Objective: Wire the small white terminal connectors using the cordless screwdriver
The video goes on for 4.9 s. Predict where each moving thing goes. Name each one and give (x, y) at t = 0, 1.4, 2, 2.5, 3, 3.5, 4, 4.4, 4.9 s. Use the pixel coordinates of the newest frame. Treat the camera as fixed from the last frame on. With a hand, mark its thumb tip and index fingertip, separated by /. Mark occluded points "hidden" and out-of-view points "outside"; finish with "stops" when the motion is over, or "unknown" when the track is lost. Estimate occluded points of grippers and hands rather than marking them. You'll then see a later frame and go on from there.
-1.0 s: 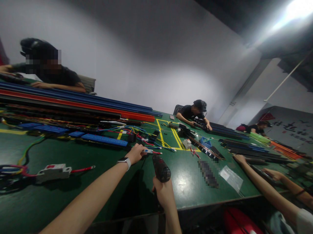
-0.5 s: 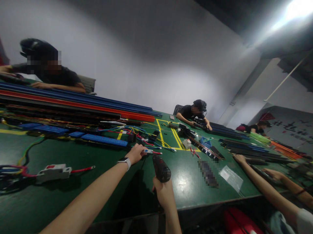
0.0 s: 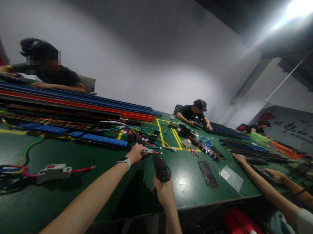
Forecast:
black cordless screwdriver: (161, 170) (162, 171) (162, 171) (170, 173) (187, 167) (181, 169) (185, 173) stops
right hand: (156, 178)/(155, 178) (156, 178)/(154, 180) (156, 178)/(155, 180) (162, 175)/(161, 175) (182, 168)/(185, 163) (181, 170)/(183, 161) (177, 160)/(179, 149) (156, 153)/(153, 151) (151, 153)/(151, 147)

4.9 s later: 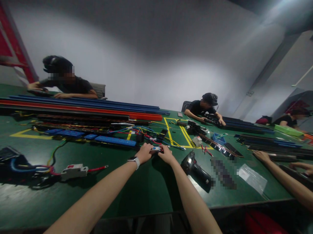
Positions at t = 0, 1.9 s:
left hand: (153, 151)/(154, 150) (126, 149)/(124, 142)
right hand: (159, 153)/(159, 147) (151, 149)/(158, 146)

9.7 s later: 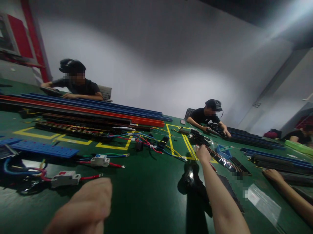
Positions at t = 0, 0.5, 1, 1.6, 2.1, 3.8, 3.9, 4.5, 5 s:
black cordless screwdriver: (195, 182) (195, 182) (195, 182) (195, 182) (195, 182) hidden (192, 185) (195, 179) (182, 183)
white terminal connector with red lead: (197, 150) (175, 148) (169, 154) (166, 154) (166, 155) (165, 160) (165, 159) (167, 156) (167, 156)
right hand: (198, 147)/(199, 147) (178, 145)/(180, 146) (171, 151)/(173, 150) (169, 154)/(168, 150) (165, 157)/(164, 153) unknown

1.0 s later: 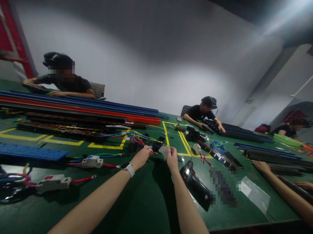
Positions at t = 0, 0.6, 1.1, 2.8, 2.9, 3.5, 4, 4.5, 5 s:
black cordless screwdriver: (197, 184) (197, 184) (197, 184) hidden (188, 182) (191, 175) (178, 182) (171, 178) (170, 178)
white terminal connector with red lead: (165, 151) (162, 152) (162, 153) (161, 157) (162, 157) (163, 154) stops
left hand: (152, 152)/(153, 154) (152, 152)/(153, 154) (151, 152)/(153, 154) (161, 159)/(157, 157) (161, 158)/(158, 156) (162, 154)/(159, 153) stops
right hand: (168, 149)/(169, 147) (166, 151)/(165, 147) (161, 155)/(160, 151) unknown

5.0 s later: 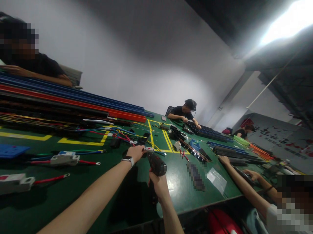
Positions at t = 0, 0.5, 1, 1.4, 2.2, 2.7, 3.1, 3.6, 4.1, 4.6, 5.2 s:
right hand: (150, 174)/(150, 171) (147, 175)/(146, 175) (147, 175)/(146, 179) stops

